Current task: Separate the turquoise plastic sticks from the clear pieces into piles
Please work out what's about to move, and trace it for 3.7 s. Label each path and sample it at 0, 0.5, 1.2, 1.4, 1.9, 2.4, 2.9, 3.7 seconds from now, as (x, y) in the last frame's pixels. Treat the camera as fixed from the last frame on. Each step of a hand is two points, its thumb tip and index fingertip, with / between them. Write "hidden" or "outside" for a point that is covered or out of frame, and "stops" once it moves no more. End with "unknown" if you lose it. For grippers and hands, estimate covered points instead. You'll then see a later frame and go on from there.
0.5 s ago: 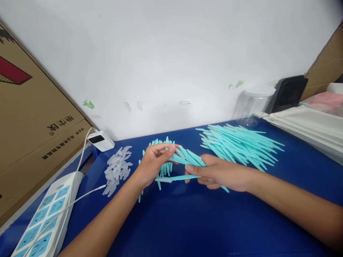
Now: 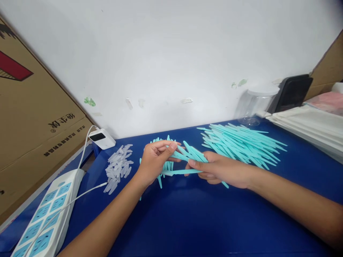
bunch of turquoise plastic sticks: (194, 156) (193, 157) (193, 152) (193, 152) (196, 145) (194, 153) (192, 156) (204, 147)
turquoise stick with clear cap: (185, 172) (186, 173) (186, 167) (186, 167) (186, 163) (210, 205) stops
left hand: (179, 145)/(182, 147) (177, 147)/(180, 156) (174, 144)/(176, 154) (179, 147)/(177, 156) (172, 142)/(173, 149) (178, 146)/(179, 153) (178, 147)/(179, 155) (190, 169)/(185, 164)
right hand: (190, 164)/(199, 171) (189, 163)/(193, 176) (189, 153)/(200, 168) (188, 153)/(201, 170) (198, 137)/(205, 151) (191, 148)/(198, 164) (192, 155)/(208, 165) (205, 154)/(211, 155)

